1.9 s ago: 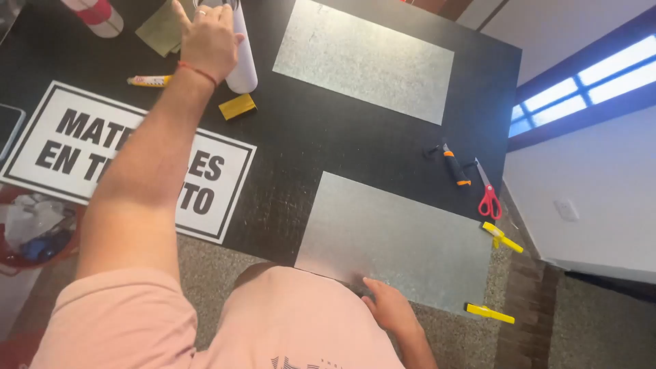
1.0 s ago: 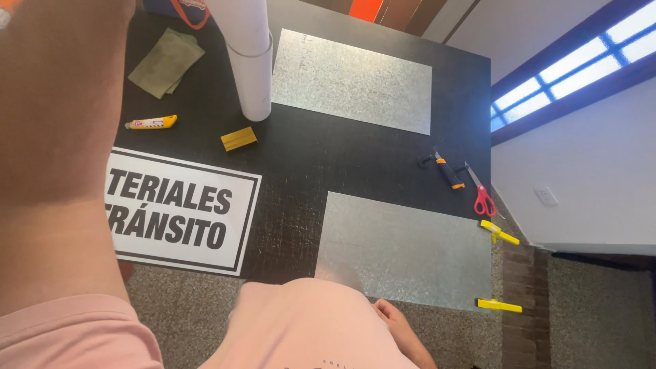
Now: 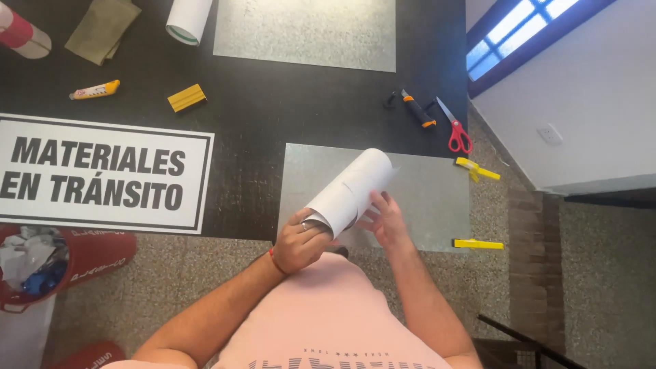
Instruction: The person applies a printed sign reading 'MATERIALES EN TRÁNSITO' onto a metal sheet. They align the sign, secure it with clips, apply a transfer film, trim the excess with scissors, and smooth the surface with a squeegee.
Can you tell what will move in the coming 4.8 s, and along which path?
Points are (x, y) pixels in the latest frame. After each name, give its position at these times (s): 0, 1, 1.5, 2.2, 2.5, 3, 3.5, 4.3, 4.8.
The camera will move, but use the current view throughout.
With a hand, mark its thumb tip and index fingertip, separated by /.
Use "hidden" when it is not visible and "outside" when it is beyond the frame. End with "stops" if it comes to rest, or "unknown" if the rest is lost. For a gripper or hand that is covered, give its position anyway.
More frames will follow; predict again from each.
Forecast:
printed vinyl sign sheet: (348, 193) (358, 191) (402, 173) (383, 194) (376, 193) (350, 183) (328, 175) stops
left hand: (335, 233)/(330, 239) (296, 191)/(269, 178) (379, 178)/(356, 127) (314, 205)/(307, 165) (303, 200)/(297, 158) (299, 191)/(292, 152) (290, 187)/(289, 148) (289, 186)/(290, 146) (282, 181)/(288, 143)
right hand: (375, 187)/(374, 186) (401, 234)/(426, 196) (421, 178)/(446, 161) (450, 182)/(453, 185) (434, 189)/(451, 169) (298, 168)/(301, 145) (292, 164)/(293, 139) (290, 167)/(292, 139) (288, 176)/(294, 140)

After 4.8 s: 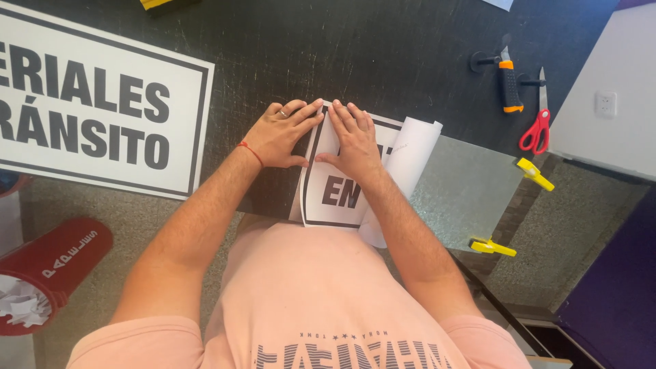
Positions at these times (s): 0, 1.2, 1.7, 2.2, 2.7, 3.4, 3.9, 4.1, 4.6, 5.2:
printed vinyl sign sheet: (365, 172) (366, 172) (370, 174) (368, 171) (371, 174) (396, 183) (414, 183) (397, 183) (413, 185) (419, 184)
black round magnet with handle: (480, 62) (480, 62) (480, 62) (355, 115) (338, 133) stops
left hand: (305, 166)/(322, 116) (304, 165)/(322, 116) (302, 166)/(320, 118) (303, 166)/(319, 119) (304, 167)/(320, 118) (301, 165)/(319, 116) (321, 152)/(324, 131) (430, 194)/(433, 186) (494, 204)/(500, 161) (495, 202)/(500, 160)
right hand: (314, 160)/(330, 109) (315, 157)/(346, 111) (473, 59)/(508, 55) (360, 110)/(362, 108) (358, 139)/(371, 116) (483, 173)/(501, 158) (529, 170)/(537, 163) (526, 168)/(534, 167) (514, 166)/(524, 163) (521, 164)/(529, 162)

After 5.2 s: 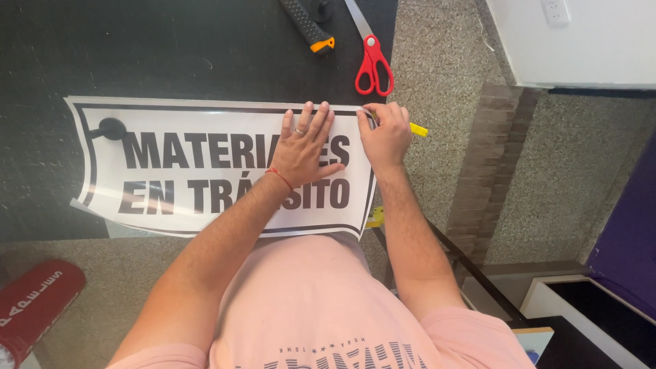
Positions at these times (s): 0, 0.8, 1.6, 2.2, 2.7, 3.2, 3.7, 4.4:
printed vinyl sign sheet: (223, 167) (224, 168) (233, 165) (219, 171) (208, 164) (208, 168) (203, 169) (178, 172)
black round magnet with handle: (323, 11) (323, 11) (323, 11) (323, 11) (323, 11) (321, 13) (320, 14) (126, 220)
left hand: (344, 167)/(332, 114) (344, 167)/(334, 115) (283, 186)/(243, 137) (197, 234)/(131, 212) (197, 238)/(131, 211) (193, 243)/(123, 212) (198, 238)/(123, 208) (191, 241)/(119, 210)
right hand: (359, 114)/(365, 110) (358, 116)/(364, 103) (316, 168)/(325, 113) (308, 171)/(315, 120) (260, 216)/(242, 185) (256, 241)/(231, 198) outside (128, 225)/(114, 223)

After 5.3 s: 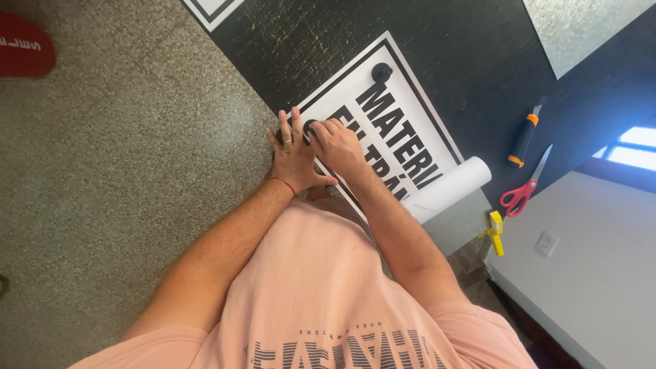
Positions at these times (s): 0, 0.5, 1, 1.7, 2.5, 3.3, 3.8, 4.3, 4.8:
printed vinyl sign sheet: (381, 138) (391, 138) (401, 169) (400, 165) (414, 178) (417, 175) stops
yellow spring clamp: (430, 283) (430, 283) (430, 283) (415, 270) (422, 280) (419, 268) (429, 277) stops
yellow spring clamp: (495, 233) (495, 233) (495, 233) (495, 233) (495, 233) (495, 233) (495, 233) (478, 214) (473, 231)
left hand: (338, 181)/(319, 127) (341, 186)/(339, 126) (351, 199)/(336, 189) (395, 260)/(408, 267) (421, 283)/(446, 269) (421, 283)/(449, 268) (442, 269)/(461, 252) (458, 252)/(487, 224) (453, 250)/(495, 225)
right hand: (310, 135)/(311, 126) (393, 186)/(403, 174) (451, 250)/(469, 243) (414, 284)/(418, 267) (427, 294)/(431, 286) (422, 278)/(424, 275) (495, 266)/(508, 266) (470, 230)/(476, 220) (472, 241)/(475, 237)

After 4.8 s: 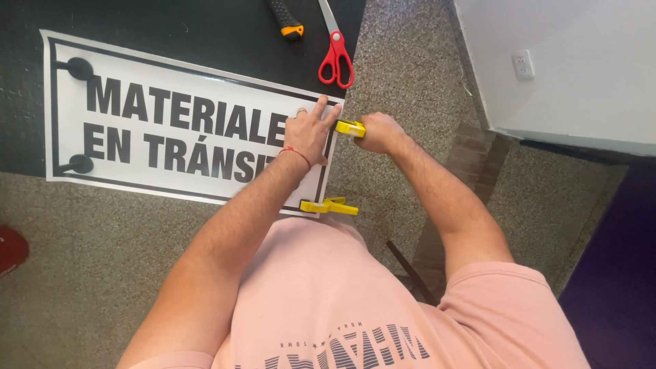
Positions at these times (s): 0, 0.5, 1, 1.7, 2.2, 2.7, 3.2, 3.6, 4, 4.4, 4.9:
printed vinyl sign sheet: (191, 128) (192, 123) (189, 131) (162, 138) (134, 138) (108, 127) (128, 134) (137, 137) (138, 136) (140, 136) (148, 135)
black round magnet with handle: (77, 69) (77, 69) (77, 69) (77, 69) (77, 69) (65, 66) (133, 76) (207, 112) (197, 113) stops
black round magnet with handle: (79, 164) (79, 164) (79, 164) (79, 164) (79, 164) (79, 164) (79, 164) (79, 164) (79, 164) (75, 163) (201, 185)
yellow spring clamp: (351, 128) (343, 117) (338, 117) (344, 119) stops
left hand: (322, 165)/(338, 108) (320, 163)/(342, 105) (321, 164)/(336, 100) (169, 183)/(150, 149) (74, 125)/(58, 66) (36, 138)/(43, 65) (50, 139)/(58, 69) (49, 139)/(53, 68) (47, 138)/(52, 67) (50, 140)/(55, 68) (52, 140)/(57, 69)
right hand: (354, 139)/(360, 132) (345, 127)/(348, 122) (341, 133)/(349, 104) (226, 189)/(231, 164) (123, 158)/(125, 133) (37, 74)/(43, 48) (118, 73)/(125, 69) (197, 110)/(204, 108) (52, 176)/(66, 147) (71, 174)/(76, 166) (190, 185)/(196, 182)

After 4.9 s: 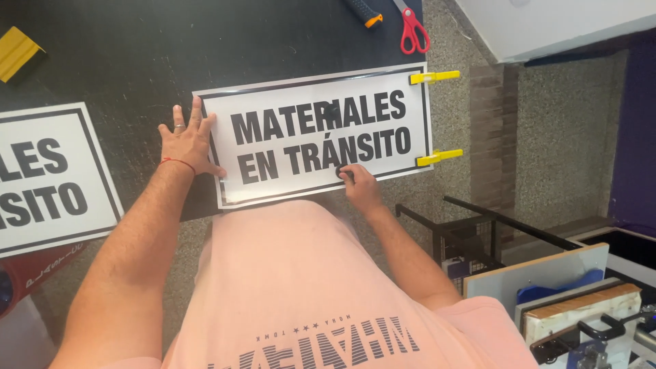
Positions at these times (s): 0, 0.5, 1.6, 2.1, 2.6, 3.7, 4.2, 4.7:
printed vinyl sign sheet: (320, 135) (319, 136) (313, 133) (312, 131) (317, 135) (309, 151) stops
black round magnet with handle: (331, 111) (331, 111) (328, 87) (320, 87) stops
left hand: (223, 178)/(213, 120) (221, 176)/(212, 117) (220, 178)/(210, 119) (220, 177)/(211, 119) (252, 204)/(227, 165) (199, 216)/(205, 216) (114, 188)/(181, 135) (160, 154)/(159, 147)
right hand: (338, 175)/(340, 171) (335, 181)/(338, 177) (328, 83)/(328, 86) (318, 124)/(332, 92) (305, 192)/(304, 149) (251, 189)/(240, 167) (225, 246)/(178, 218) (234, 200)/(191, 191)

